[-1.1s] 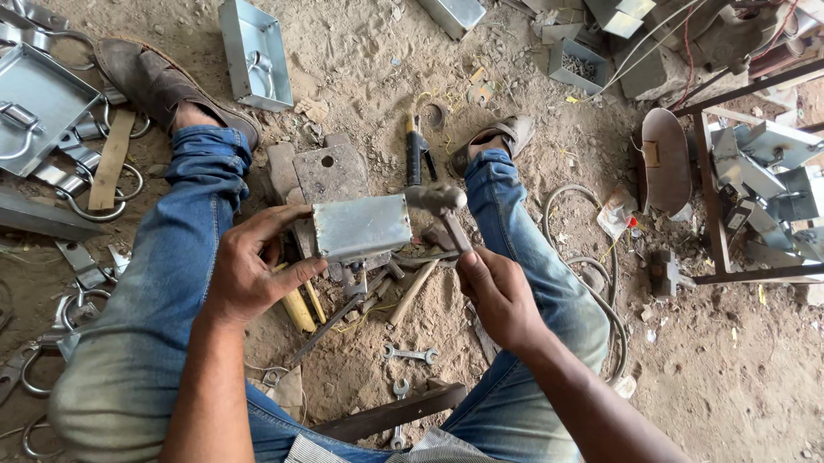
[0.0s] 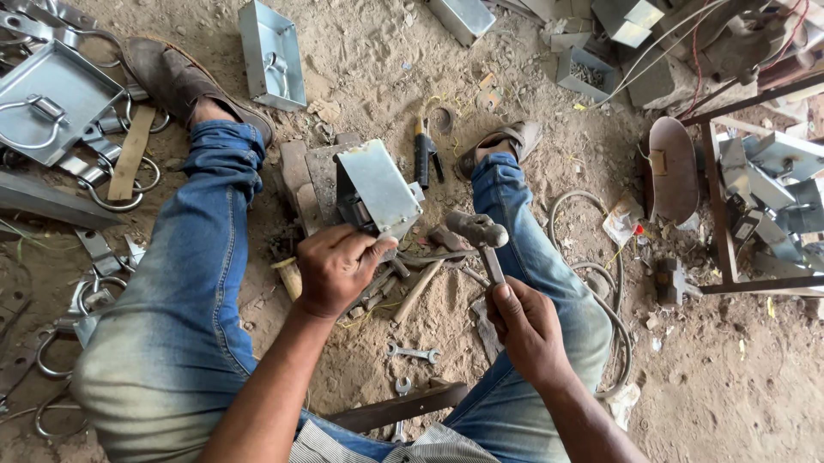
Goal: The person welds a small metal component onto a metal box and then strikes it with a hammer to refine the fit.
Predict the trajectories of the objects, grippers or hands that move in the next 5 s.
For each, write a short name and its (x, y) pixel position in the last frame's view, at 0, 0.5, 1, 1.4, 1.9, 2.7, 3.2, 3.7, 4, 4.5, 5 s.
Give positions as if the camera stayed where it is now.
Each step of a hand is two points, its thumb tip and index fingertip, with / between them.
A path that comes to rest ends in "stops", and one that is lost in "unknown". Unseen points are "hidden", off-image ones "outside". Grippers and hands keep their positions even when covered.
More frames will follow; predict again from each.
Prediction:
galvanized metal box: (376, 190) (369, 182) (367, 181) (365, 177) (364, 176) (369, 176) (386, 178) (403, 189) (350, 172) stops
ball-peen hammer: (487, 252) (525, 231) (473, 216) (449, 212) (470, 237) (465, 222) (467, 269) (456, 281) (428, 260) (446, 231) (555, 314)
left hand: (393, 239)/(378, 242) (388, 231)/(371, 233) (382, 229)/(363, 234) (381, 229)/(361, 232) (381, 226)/(362, 231) (382, 225)/(363, 228) (391, 229)/(374, 231) (404, 236)/(396, 236) (357, 226)/(343, 225) stops
right hand: (502, 284)/(496, 314) (542, 275)/(512, 299) (499, 259)/(493, 297) (480, 260)/(479, 299) (489, 269)/(479, 302) (484, 263)/(475, 298) (483, 298)/(480, 327) (452, 303)/(455, 317) (440, 286)/(430, 306) (461, 267)/(444, 303) (496, 300)/(493, 310)

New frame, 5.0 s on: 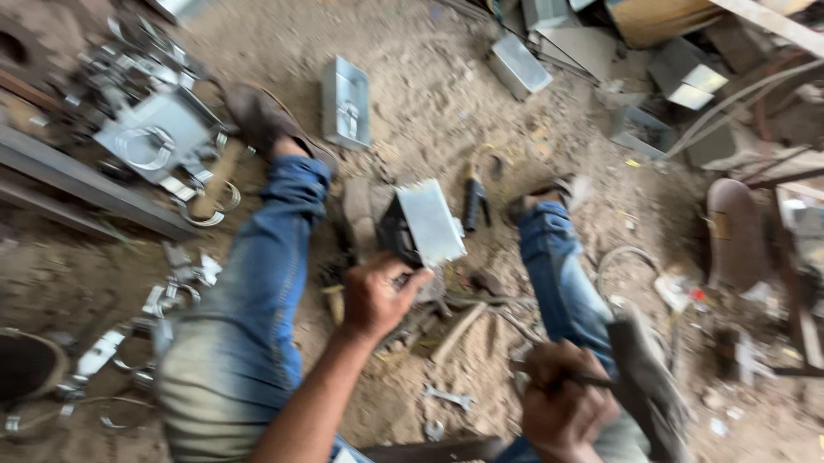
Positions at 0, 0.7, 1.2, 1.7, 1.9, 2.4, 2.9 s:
ball-peen hammer: (615, 383) (520, 284) (541, 288) (619, 303) (513, 285) (534, 277) (486, 277)
right hand: (556, 360)/(549, 370) (527, 320)/(512, 352) (548, 330)/(526, 357) (598, 348)/(555, 365) (534, 322)/(507, 347) (524, 328)/(522, 335) (497, 321)/(494, 352)

